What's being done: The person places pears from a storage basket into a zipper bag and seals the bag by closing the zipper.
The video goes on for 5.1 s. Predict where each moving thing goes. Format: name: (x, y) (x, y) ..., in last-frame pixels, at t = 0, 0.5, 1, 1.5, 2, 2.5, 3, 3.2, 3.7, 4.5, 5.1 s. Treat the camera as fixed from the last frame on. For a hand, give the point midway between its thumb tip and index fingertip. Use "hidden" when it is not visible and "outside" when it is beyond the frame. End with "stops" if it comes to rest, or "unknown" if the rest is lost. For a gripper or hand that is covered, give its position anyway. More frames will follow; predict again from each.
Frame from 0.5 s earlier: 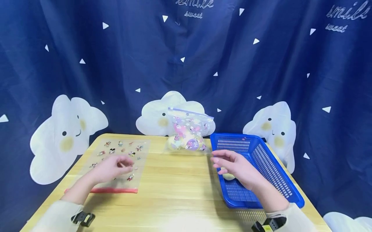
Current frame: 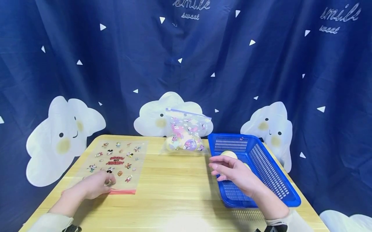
red-zip Mickey bag: (113, 165) (140, 187) (173, 172) (179, 169) (184, 165) (179, 164) (179, 165) (180, 165) (179, 167) (178, 170) (178, 170)
yellow pear: (246, 168) (246, 168) (246, 168) (246, 168) (246, 168) (246, 168) (243, 175) (246, 173) (246, 140) (203, 140) (178, 178)
right hand: (210, 163) (202, 160) (189, 160) unknown

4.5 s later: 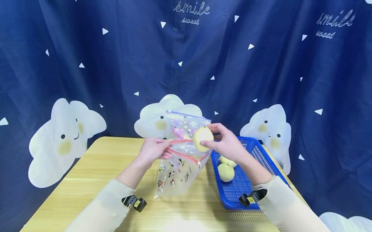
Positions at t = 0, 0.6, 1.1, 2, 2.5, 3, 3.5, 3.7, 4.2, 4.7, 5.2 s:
red-zip Mickey bag: (178, 170) (179, 170) (179, 171) (179, 170) (179, 170) (179, 169) (178, 169) (177, 169) (173, 162) (167, 164) (168, 165)
yellow pear: (203, 139) (180, 176) (180, 176) (180, 175) (180, 173) (181, 173) (180, 174) (176, 175) (165, 174) (155, 175) (155, 174)
yellow pear: (228, 161) (228, 161) (228, 161) (228, 158) (232, 158) (233, 140) (209, 130) (197, 132) (184, 159) (172, 173) (173, 174)
left hand: (169, 146) (174, 140) (170, 144) (170, 145) (170, 144) (169, 143) (170, 139) (171, 137) (170, 130) (169, 131) (164, 134)
right hand: (204, 135) (209, 134) (229, 139) (228, 160) (231, 156) (233, 135) (212, 125) (198, 128) (191, 138) (210, 137) (226, 147)

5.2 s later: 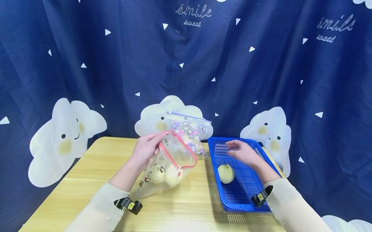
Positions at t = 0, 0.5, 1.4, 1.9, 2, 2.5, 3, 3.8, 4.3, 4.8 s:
red-zip Mickey bag: (168, 166) (166, 166) (165, 166) (165, 166) (165, 166) (164, 165) (165, 165) (160, 167) stops
yellow pear: (226, 174) (226, 174) (226, 174) (229, 160) (229, 155) (217, 140) (187, 137) (164, 158) (166, 160) (168, 159)
left hand: (165, 135) (157, 135) (155, 136) (155, 136) (155, 136) (154, 135) (153, 135) (148, 135) (151, 137) (152, 142)
right hand: (226, 149) (228, 164) (224, 172) (227, 157) (228, 152) (219, 134) (188, 131) (178, 157) (165, 176) (178, 174)

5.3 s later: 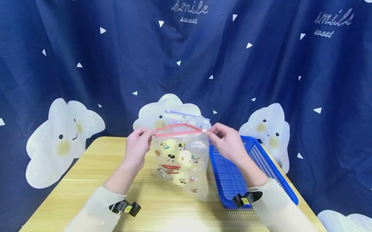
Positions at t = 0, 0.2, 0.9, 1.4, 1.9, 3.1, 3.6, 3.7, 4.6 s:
red-zip Mickey bag: (180, 161) (185, 163) (186, 166) (184, 160) (185, 159) (183, 164) stops
yellow pear: (169, 150) (174, 162) (170, 177) (169, 175) (170, 175) (167, 180) stops
yellow pear: (180, 178) (185, 179) (187, 183) (195, 177) (197, 176) (197, 181) stops
yellow pear: (187, 159) (193, 162) (193, 162) (186, 164) (186, 164) (184, 171) stops
left hand: (153, 134) (158, 141) (162, 142) (154, 139) (159, 140) (164, 131) (215, 140) (218, 140) (154, 139)
right hand: (205, 136) (210, 138) (212, 142) (218, 139) (214, 141) (218, 144) stops

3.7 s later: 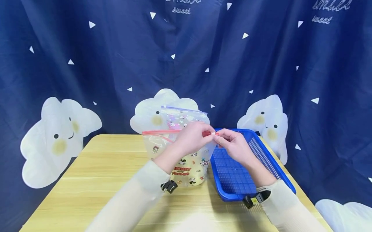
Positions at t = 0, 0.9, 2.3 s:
red-zip Mickey bag: (181, 163) (180, 161) (181, 143)
yellow pear: (163, 176) (163, 176) (165, 160)
yellow pear: (195, 175) (194, 175) (194, 160)
yellow pear: (182, 167) (180, 166) (181, 154)
left hand: (214, 135) (149, 136) (155, 135)
right hand: (213, 138) (215, 138) (206, 135)

